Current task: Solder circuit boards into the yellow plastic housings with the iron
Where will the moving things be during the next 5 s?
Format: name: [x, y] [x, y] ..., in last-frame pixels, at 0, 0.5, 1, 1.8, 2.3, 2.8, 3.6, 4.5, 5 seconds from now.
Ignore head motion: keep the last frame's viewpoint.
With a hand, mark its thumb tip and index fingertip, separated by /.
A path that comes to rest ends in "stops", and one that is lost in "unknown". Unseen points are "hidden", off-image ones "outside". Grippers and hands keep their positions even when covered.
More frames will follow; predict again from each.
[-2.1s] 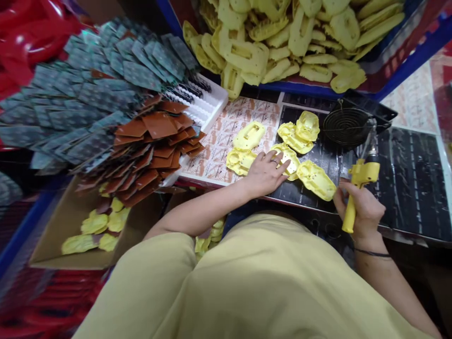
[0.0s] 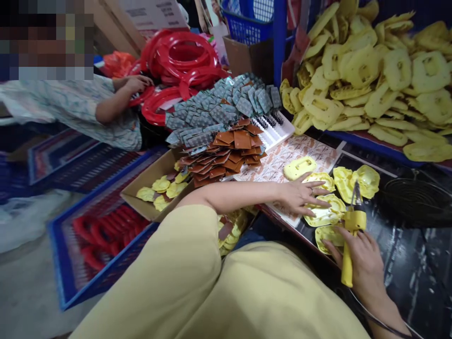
yellow soldering iron: [354, 226] hidden hidden [390, 230] [385, 237] [383, 255] [380, 285] [385, 276] [381, 270]
yellow plastic housing: [328, 239] [335, 241] [335, 241] [341, 239] [329, 229] stops
green and brown circuit board: hidden hidden [294, 162] [296, 208] [294, 192] [293, 195] stops

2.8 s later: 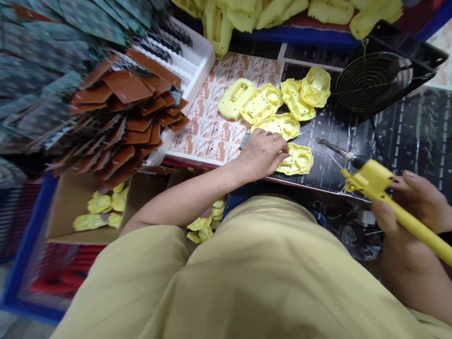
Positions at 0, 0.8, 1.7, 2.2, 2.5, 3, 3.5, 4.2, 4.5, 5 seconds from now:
yellow soldering iron: [341, 160] [341, 187] [344, 178] [341, 174] [346, 174] [354, 163] [319, 144] [336, 197] [326, 193] [348, 179]
left hand: [284, 152]/[283, 153] [281, 156]/[282, 159] [280, 154]/[281, 157] [280, 153]/[282, 157] [281, 153]/[281, 156] [281, 153]/[281, 156] [282, 154]/[283, 156] [280, 159]/[277, 165] stops

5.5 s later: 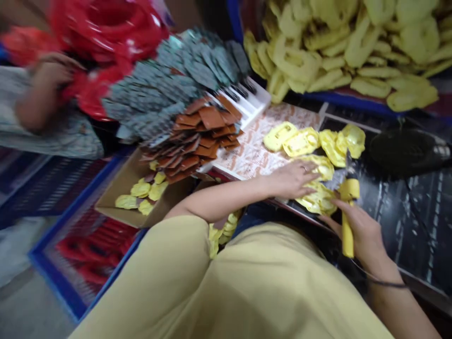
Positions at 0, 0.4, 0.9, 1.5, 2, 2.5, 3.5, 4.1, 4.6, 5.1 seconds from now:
yellow soldering iron: [349, 196] [339, 169] [352, 169] [364, 164] [382, 214] [369, 208] [360, 210] [375, 205] [361, 206] [375, 208]
green and brown circuit board: hidden hidden [203, 71] [281, 170] [279, 170] [277, 170] hidden hidden hidden hidden
left hand: [312, 188]/[318, 172] [262, 117]/[267, 121] [216, 28]/[210, 62] [310, 166]/[313, 168] [310, 169]/[312, 173] [310, 169]/[310, 172] [310, 172]/[310, 174] [310, 166]/[313, 169] [312, 169]/[311, 174] [311, 169]/[310, 173]
right hand: [323, 214]/[329, 201] [326, 187]/[320, 179] [328, 183]/[329, 174] [339, 182]/[334, 177] [377, 226]/[407, 212] [362, 219]/[376, 209] [351, 224]/[363, 226] [371, 216]/[402, 203] [356, 217]/[364, 221] [369, 218]/[378, 224]

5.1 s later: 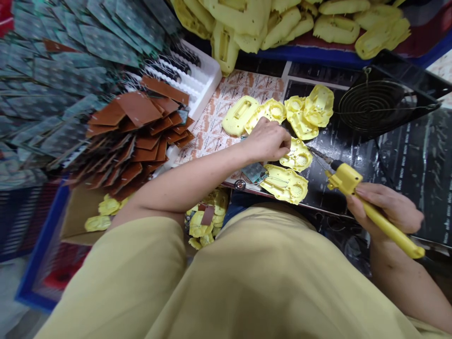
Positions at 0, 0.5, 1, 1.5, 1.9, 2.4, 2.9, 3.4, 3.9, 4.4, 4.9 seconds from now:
yellow soldering iron: [347, 181] [361, 179] [378, 185] [400, 195] [337, 148] [283, 107] [329, 170] [334, 160] [327, 165] [321, 169] [334, 143]
yellow plastic housing: [285, 185] [285, 185] [288, 195] [284, 184] [185, 239] hidden hidden hidden hidden hidden hidden
yellow plastic housing: [294, 154] [294, 154] [302, 161] [293, 165] [186, 228] hidden hidden hidden hidden hidden hidden
yellow plastic housing: [268, 114] [268, 114] [268, 114] [268, 114] [268, 114] [262, 120] [296, 176] [296, 193] [284, 201] stops
yellow plastic housing: [240, 115] [240, 115] [240, 115] [240, 115] [240, 115] [234, 100] [282, 153] [281, 147] stops
green and brown circuit board: hidden [245, 160] [259, 144] [205, 186] [159, 223] hidden hidden hidden hidden hidden hidden
left hand: [283, 149]/[283, 154] [270, 157]/[293, 137] [277, 203]/[305, 167] [271, 186]/[292, 156] [204, 216]/[219, 193] [231, 112]/[237, 91] [285, 151]/[287, 132] [215, 74]/[220, 74] unknown
right hand: [341, 192]/[350, 197] [354, 191]/[376, 181] [374, 197]/[391, 189] [395, 205]/[425, 203] unknown

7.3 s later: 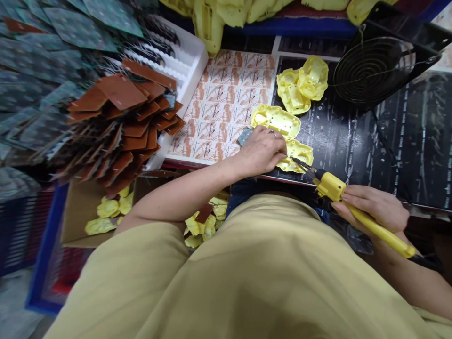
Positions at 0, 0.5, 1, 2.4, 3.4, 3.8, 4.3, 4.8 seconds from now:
yellow soldering iron: [332, 187] [336, 188] [344, 183] [347, 174] [333, 139] [319, 138] [318, 121] [325, 111]
yellow plastic housing: [276, 121] [276, 121] [276, 121] [276, 121] [282, 123] [282, 124] [289, 126] [289, 126]
green and brown circuit board: [245, 137] [245, 137] [246, 136] [245, 138] [257, 151] stops
left hand: [282, 154]/[282, 159] [283, 154]/[281, 158] [282, 153]/[281, 158] [282, 151]/[280, 156] [276, 127]/[270, 104] [279, 118]/[298, 111] [211, 71]/[224, 82] outside
right hand: [330, 203]/[337, 203] [340, 206]/[344, 203] [342, 199]/[349, 197] [344, 189]/[356, 188] [298, 179]/[306, 160] [298, 173]/[301, 158] [304, 144]/[299, 138] [304, 138]/[302, 130]

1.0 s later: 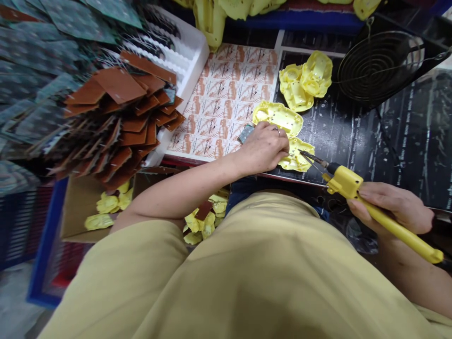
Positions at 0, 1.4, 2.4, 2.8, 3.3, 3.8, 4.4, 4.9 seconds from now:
yellow soldering iron: [346, 183] [349, 173] [335, 138] [321, 136] [321, 119] [328, 108] [360, 85] [335, 112]
yellow plastic housing: [278, 119] [278, 119] [284, 121] [284, 121] [291, 123] stops
green and brown circuit board: [246, 134] [246, 136] [258, 149] stops
green and brown circuit board: outside outside outside outside outside outside [291, 134] [280, 144]
left hand: [283, 151]/[282, 156] [283, 149]/[281, 154] [278, 124]/[272, 101] [280, 115]/[300, 109] [212, 66]/[225, 77] outside [286, 127]/[288, 132] [304, 111]/[298, 120]
right hand: [344, 199]/[350, 196] [345, 188]/[357, 188] [299, 177]/[308, 159] [299, 172]/[303, 156] [305, 142]/[300, 136] [305, 136]/[304, 128] [300, 141]/[323, 124] [290, 154]/[301, 151]

